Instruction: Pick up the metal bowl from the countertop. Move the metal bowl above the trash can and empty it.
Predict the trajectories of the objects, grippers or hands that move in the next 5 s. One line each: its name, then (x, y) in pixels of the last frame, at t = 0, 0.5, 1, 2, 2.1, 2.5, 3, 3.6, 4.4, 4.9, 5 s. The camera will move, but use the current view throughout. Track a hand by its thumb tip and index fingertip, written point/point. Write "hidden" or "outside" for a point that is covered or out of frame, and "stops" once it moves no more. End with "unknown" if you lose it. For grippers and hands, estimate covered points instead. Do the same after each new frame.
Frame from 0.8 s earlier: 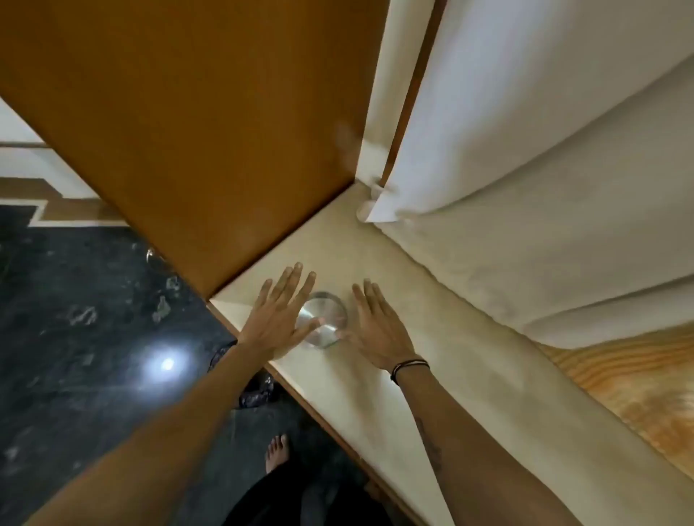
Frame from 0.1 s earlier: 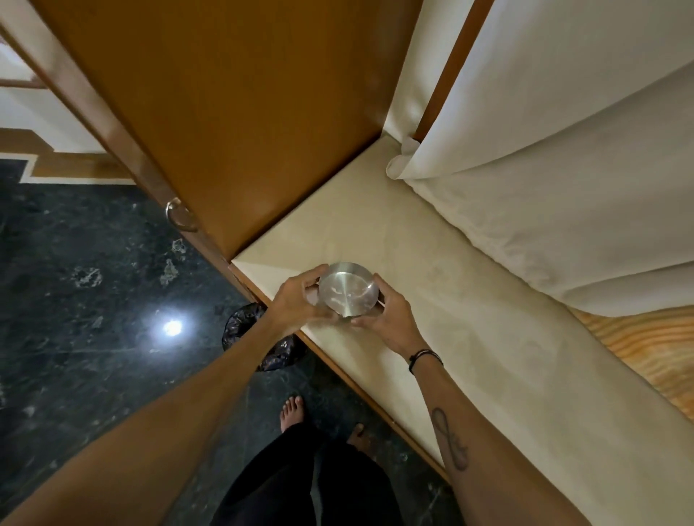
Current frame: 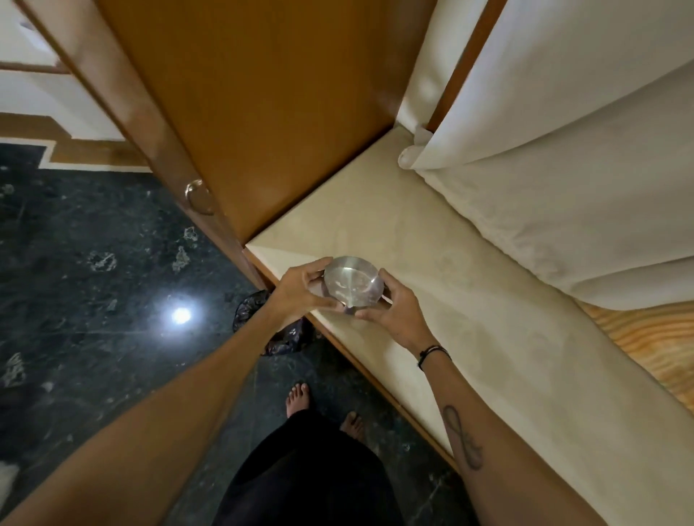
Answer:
round steel bowl: (352, 283) (243, 337) (235, 341) (271, 320) (272, 321) hidden hidden hidden hidden hidden (250, 328)
left hand: (338, 318)/(339, 270) (231, 370)/(218, 321) (215, 360)/(216, 333) (269, 294)/(269, 305) (270, 297)/(271, 307) unknown
right hand: (349, 319)/(372, 275) (256, 370)/(273, 313) (240, 368)/(263, 328) (283, 309)/(286, 324) (283, 309)/(284, 321) (270, 349)/(271, 318) (266, 344)/(269, 317) (266, 342)/(271, 313) (265, 342)/(268, 311) (243, 339)/(266, 304) (249, 319)/(275, 304)

